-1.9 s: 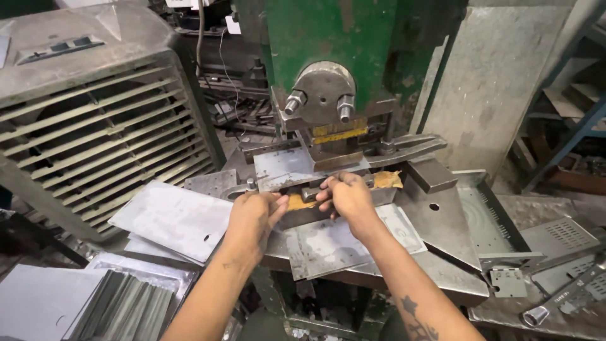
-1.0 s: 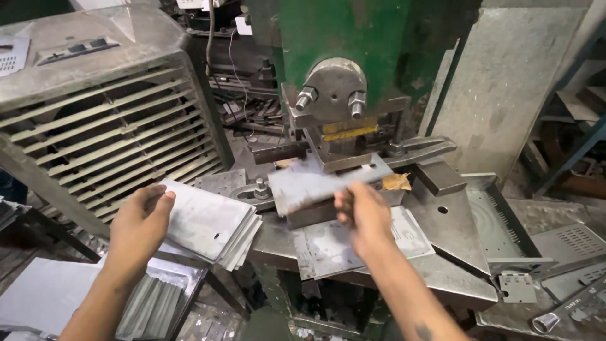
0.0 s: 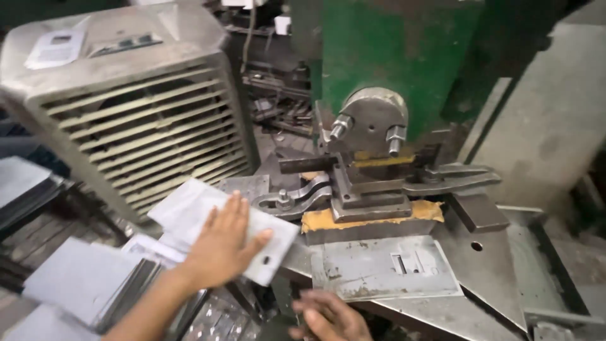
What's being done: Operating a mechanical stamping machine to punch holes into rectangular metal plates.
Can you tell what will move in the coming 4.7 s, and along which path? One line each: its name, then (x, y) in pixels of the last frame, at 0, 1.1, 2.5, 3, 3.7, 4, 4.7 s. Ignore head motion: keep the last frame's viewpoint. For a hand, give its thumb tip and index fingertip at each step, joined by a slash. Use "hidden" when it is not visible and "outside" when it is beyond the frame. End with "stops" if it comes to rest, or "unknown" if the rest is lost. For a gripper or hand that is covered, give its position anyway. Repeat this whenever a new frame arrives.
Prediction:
rectangular metal plate: (223, 230) (338, 172) (342, 165) (393, 251) (374, 255) stops
rectangular metal plate: hidden (206, 213) (206, 213) (217, 215) (339, 198) (346, 179) (341, 169)
left hand: (270, 230)/(247, 193) (290, 182)/(281, 170) (228, 211)/(204, 185) (219, 187)/(203, 171) (292, 202)/(276, 192) (289, 197)/(290, 191) (301, 200)/(294, 186)
right hand: (313, 305)/(308, 294) (361, 183)/(350, 193) (372, 175)/(365, 178) (421, 272)/(415, 279) (387, 198)/(384, 202) (379, 198)/(367, 199) (368, 183)/(358, 193)

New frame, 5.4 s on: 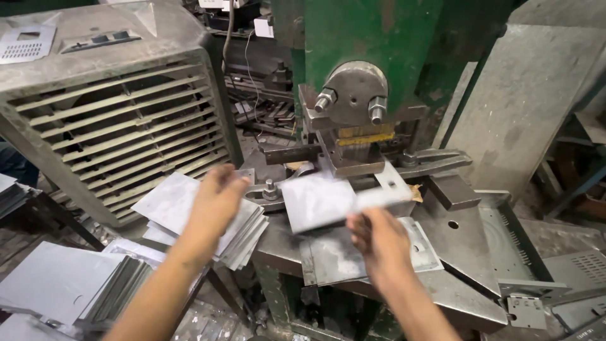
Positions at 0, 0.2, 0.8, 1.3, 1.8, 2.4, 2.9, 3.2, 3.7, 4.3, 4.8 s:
rectangular metal plate: (345, 197) (371, 238) (358, 258) (358, 258) (358, 258) (358, 258) (358, 258) (358, 258) hidden hidden hidden
rectangular metal plate: (185, 208) (185, 208) (294, 228) (326, 192) (327, 179) (329, 175) (332, 174) (332, 175) (352, 226) (367, 255) (367, 255)
rectangular metal plate: hidden hidden (191, 214) (191, 214) (191, 214) (191, 214) (191, 214) (191, 214) (191, 214) (228, 239) (326, 200)
left hand: (245, 180)/(232, 167) (200, 168)/(185, 155) (300, 215)/(266, 196) (276, 197)/(265, 200) (266, 197)/(272, 197) (276, 199)/(280, 197) (275, 197)/(279, 196) (276, 190)/(281, 194) (289, 255)/(293, 268) (273, 232)/(240, 203) (284, 221)/(259, 204)
right hand: (368, 212)/(363, 213) (394, 256)/(386, 260) (341, 247)/(335, 242) (376, 190)/(371, 192) (365, 192)/(358, 198) (369, 187)/(365, 197) (368, 188)/(363, 196) (367, 190)/(362, 197) (378, 230)/(377, 233) (336, 273)/(327, 275) (386, 204)/(375, 205)

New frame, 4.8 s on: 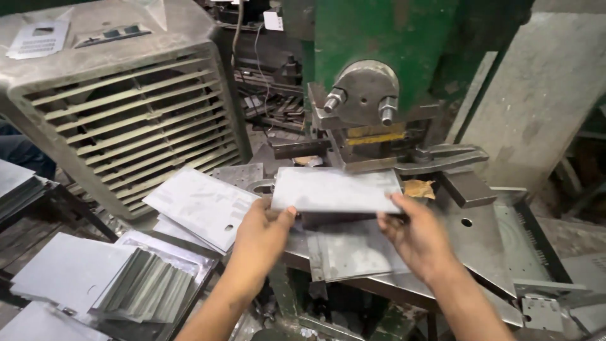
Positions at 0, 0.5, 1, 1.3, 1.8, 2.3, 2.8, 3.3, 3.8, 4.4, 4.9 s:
rectangular metal plate: (336, 190) (336, 164) (339, 166) (338, 166) (341, 163) (382, 239) (375, 248) stops
rectangular metal plate: (202, 207) (202, 207) (202, 207) (202, 207) (202, 207) (202, 207) (266, 226) (339, 187) (339, 166) stops
left hand: (293, 211)/(268, 194) (289, 188)/(295, 185) (294, 190)/(298, 186) (295, 191)/(298, 187) (293, 180)/(302, 189) (262, 208)/(256, 208) (302, 211)/(269, 191) (280, 201)/(277, 194) (283, 175)/(281, 169) (299, 187)/(282, 176) (281, 206)/(268, 195)
right hand: (397, 195)/(387, 197) (366, 179)/(353, 187) (366, 180)/(355, 189) (366, 181)/(354, 189) (376, 185)/(364, 192) (396, 252)/(391, 261) (313, 252)/(302, 251) (394, 183)/(384, 188) (359, 180)/(349, 189) (359, 180)/(349, 188) (364, 176)/(357, 180)

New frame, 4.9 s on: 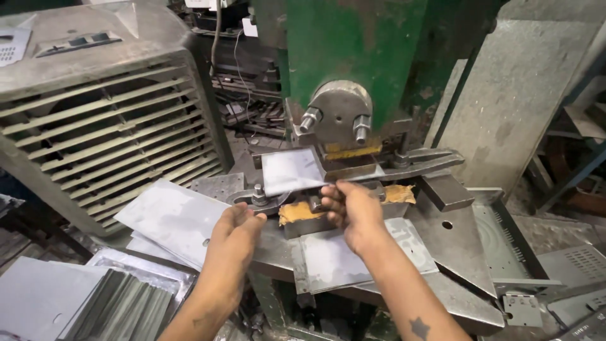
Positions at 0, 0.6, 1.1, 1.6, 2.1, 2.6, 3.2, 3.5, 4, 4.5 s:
rectangular metal plate: (319, 170) (365, 245) (350, 254) (350, 254) (350, 254) (350, 254) (350, 254) (350, 254) (350, 254) hidden
rectangular metal plate: (175, 220) (185, 218) (255, 227) (315, 208) (322, 184) (316, 182) (315, 173) (317, 174) (317, 173) (341, 231)
left hand: (259, 216)/(246, 205) (184, 187)/(162, 171) (273, 233)/(239, 210) (265, 203)/(241, 197) (266, 204)/(275, 209) (260, 197)/(267, 198) (262, 195)/(270, 195) (264, 196)/(273, 195) (267, 194)/(274, 195) (292, 268)/(299, 271)
right hand: (342, 182)/(336, 186) (388, 264)/(382, 273) (305, 243)/(296, 244) (372, 208)/(367, 207) (368, 196)/(366, 200) (356, 193)/(352, 197) (356, 183)/(354, 195) (357, 184)/(353, 197) (355, 194)/(352, 199) (362, 248)/(362, 254)

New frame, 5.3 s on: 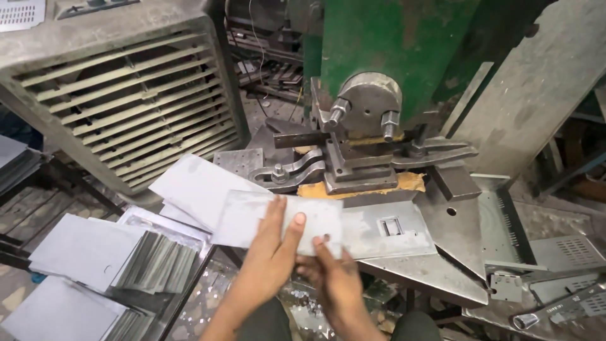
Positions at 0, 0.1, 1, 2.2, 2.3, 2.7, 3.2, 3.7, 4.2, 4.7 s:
rectangular metal plate: (278, 224) (304, 217) (333, 165) (338, 171) (347, 194) (361, 241) stops
rectangular metal plate: (199, 189) (199, 189) (199, 189) (199, 189) (199, 189) (212, 202) (309, 206) (334, 168) (338, 162) (343, 162)
left hand: (298, 226)/(279, 206) (288, 220)/(264, 195) (279, 187)/(287, 186) (285, 191)/(284, 181) (277, 200)/(274, 190) (206, 175)/(184, 155) (264, 215)/(242, 189) (279, 187)/(276, 177) (291, 190)/(288, 180) (283, 189)/(287, 185)
right hand: (320, 240)/(317, 238) (346, 231)/(341, 230) (359, 182)/(355, 187) (366, 184)/(362, 184) (377, 208)/(372, 209) (380, 261)/(376, 273) (348, 230)/(341, 229) (363, 192)/(355, 193) (359, 180)/(357, 187) (359, 180)/(359, 191)

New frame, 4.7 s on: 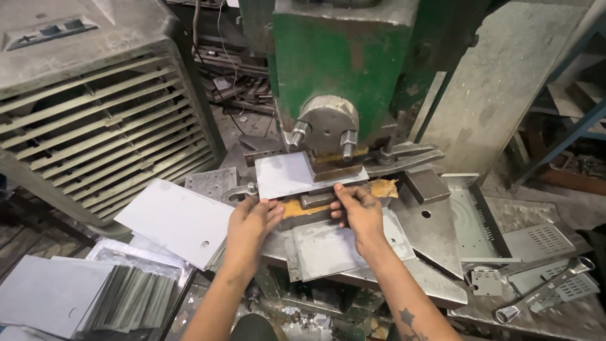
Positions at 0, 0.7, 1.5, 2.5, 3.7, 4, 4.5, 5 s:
rectangular metal plate: (310, 174) (319, 193) (361, 248) (361, 248) hidden hidden hidden hidden
rectangular metal plate: (177, 221) (183, 222) (295, 215) (311, 175) (352, 241) (362, 252) stops
rectangular metal plate: hidden hidden (176, 220) (176, 220) (187, 219) (310, 214) (306, 173) (310, 173)
left hand: (262, 202)/(266, 197) (148, 220)/(116, 214) (231, 232)/(237, 228) (267, 211)/(250, 197) (112, 228)/(120, 228) (241, 231)/(246, 231) (264, 201)/(257, 191) (285, 213)/(258, 192)
right hand: (338, 186)/(338, 197) (349, 200)/(348, 204) (337, 248)/(332, 247) (335, 187)/(336, 195) (381, 256)/(379, 262) (360, 247)/(356, 249) (337, 183)/(337, 187) (341, 186)/(342, 191)

